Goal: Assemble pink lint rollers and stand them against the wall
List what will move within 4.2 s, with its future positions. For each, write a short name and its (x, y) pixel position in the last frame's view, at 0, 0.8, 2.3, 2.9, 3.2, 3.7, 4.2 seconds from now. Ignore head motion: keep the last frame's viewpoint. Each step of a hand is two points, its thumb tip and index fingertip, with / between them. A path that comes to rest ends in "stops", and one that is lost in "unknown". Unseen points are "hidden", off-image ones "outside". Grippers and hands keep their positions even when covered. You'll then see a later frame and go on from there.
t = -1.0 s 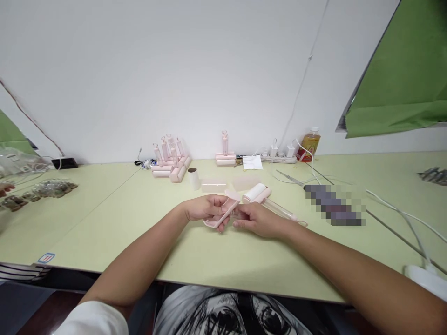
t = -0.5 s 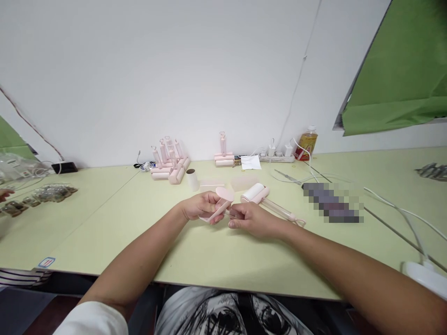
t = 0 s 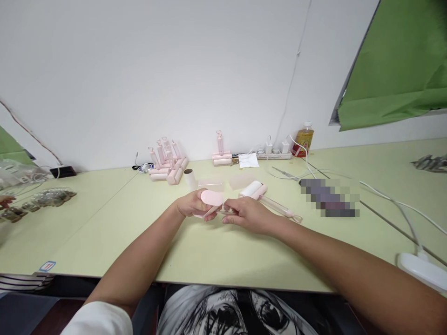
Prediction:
pink lint roller head frame: (211, 205) (218, 207) (213, 198) (205, 194) stops
clear lint roller handle with pink end: (228, 210) (234, 212) (207, 225) (214, 208) (228, 203) (236, 205) (242, 196)
left hand: (210, 210)/(214, 213) (218, 210)/(221, 213) (212, 193)/(214, 193) (218, 197)/(218, 204) (215, 197)/(216, 197) (233, 210)/(230, 210) (231, 195)/(227, 200)
right hand: (221, 220)/(229, 216) (227, 219)/(231, 217) (205, 234)/(211, 228) (211, 214)/(222, 216) (227, 197)/(234, 210) (232, 197)/(244, 212) (244, 187)/(253, 205)

